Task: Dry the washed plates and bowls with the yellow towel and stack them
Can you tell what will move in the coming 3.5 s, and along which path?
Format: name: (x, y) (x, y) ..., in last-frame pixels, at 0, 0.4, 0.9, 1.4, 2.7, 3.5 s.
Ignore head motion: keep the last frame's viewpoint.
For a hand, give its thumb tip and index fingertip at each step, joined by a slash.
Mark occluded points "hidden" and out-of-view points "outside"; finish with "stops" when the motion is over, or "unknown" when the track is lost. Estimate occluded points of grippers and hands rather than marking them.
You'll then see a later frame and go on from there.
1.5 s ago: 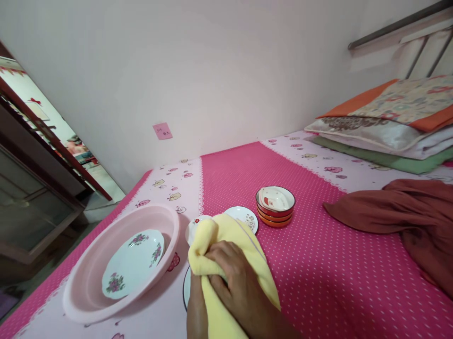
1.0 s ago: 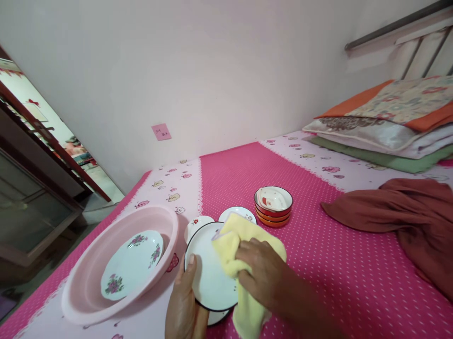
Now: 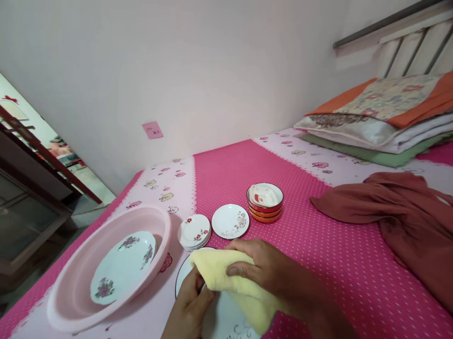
yellow towel: (234, 280) (242, 277) (218, 267) (233, 277) (197, 277) (246, 267)
black-rimmed white plate with faint floral pattern: (226, 311) (214, 280) (193, 256) (207, 286) (169, 265) (217, 270)
left hand: (220, 275)/(219, 256) (196, 257)/(184, 245) (174, 258)/(164, 249) (187, 253)/(187, 244) (154, 274)/(155, 268) (200, 261)/(198, 262)
right hand: (227, 270)/(228, 272) (231, 233)/(222, 241) (225, 229)/(215, 228) (224, 239)/(215, 243) (211, 242)/(200, 247) (235, 230)/(226, 238)

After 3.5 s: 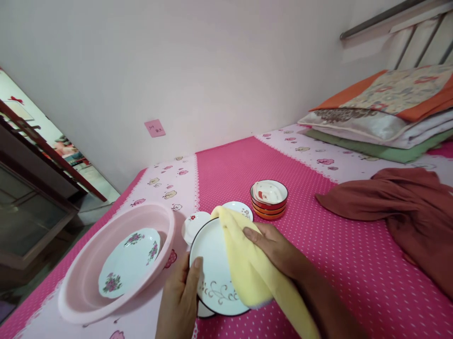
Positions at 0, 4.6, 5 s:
yellow towel: (251, 264) (232, 262) (233, 284)
black-rimmed white plate with faint floral pattern: (222, 266) (236, 215) (236, 215)
right hand: (239, 227)/(230, 235) (231, 273)/(231, 266) (242, 262)/(243, 250)

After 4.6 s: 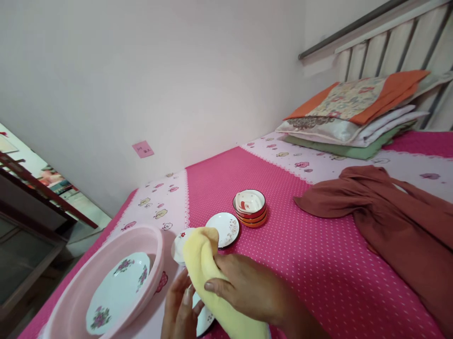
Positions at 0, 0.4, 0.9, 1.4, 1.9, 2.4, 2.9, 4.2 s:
yellow towel: (211, 278) (212, 299) (235, 284) (253, 290) (267, 294) (251, 287) (215, 295) (218, 309)
black-rimmed white plate with bold brown flower: (201, 315) (201, 315) (201, 315) (195, 308) (192, 304) (192, 285) (195, 288) (195, 299)
right hand: (208, 288)/(211, 282) (219, 276)/(220, 264) (230, 238)/(225, 228) unknown

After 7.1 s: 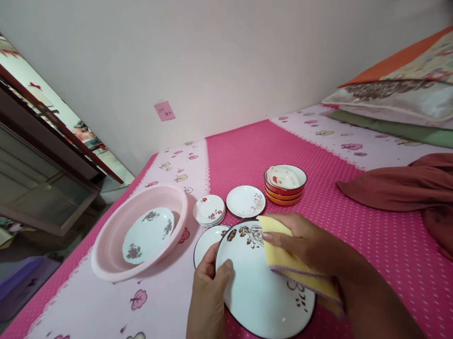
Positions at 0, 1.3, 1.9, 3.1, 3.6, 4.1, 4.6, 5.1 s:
yellow towel: (292, 262) (288, 266) (286, 265) (285, 264) (287, 263) (278, 264) (281, 265) (268, 267)
black-rimmed white plate with bold brown flower: (263, 280) (264, 286) (262, 286) (263, 285) (266, 286) (238, 265) (254, 284) (229, 255)
left hand: (234, 255)/(225, 238) (239, 255)/(218, 242) (239, 256)/(221, 240) (239, 258)/(227, 239) (239, 264)/(231, 241) (211, 244)/(206, 242) (221, 244)/(223, 234) (198, 246)/(205, 232)
right hand: (260, 235)/(260, 242) (256, 242)/(261, 249) (255, 240)/(255, 243) (255, 240)/(253, 240) (258, 240)/(256, 241) (248, 232)/(245, 231) (250, 244)/(244, 243) (243, 229)/(232, 223)

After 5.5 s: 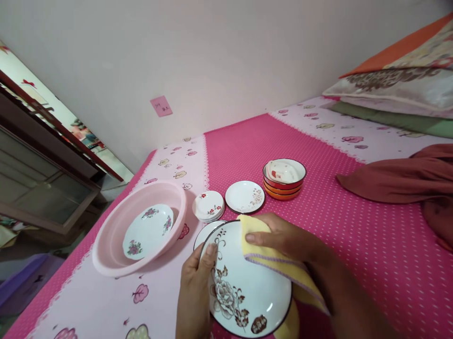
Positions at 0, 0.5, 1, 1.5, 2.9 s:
yellow towel: (276, 260) (262, 256) (268, 255) (247, 277) (316, 212)
black-rimmed white plate with bold brown flower: (246, 279) (225, 251) (236, 273) (199, 250) (237, 192)
left hand: (216, 243)/(215, 232) (187, 244)/(196, 230) (195, 240)/(206, 232) (161, 251)/(171, 240) (223, 192)/(224, 197)
right hand: (245, 238)/(232, 231) (237, 226)/(226, 217) (237, 234)/(226, 222) (218, 249)/(208, 244) (333, 164)/(310, 172)

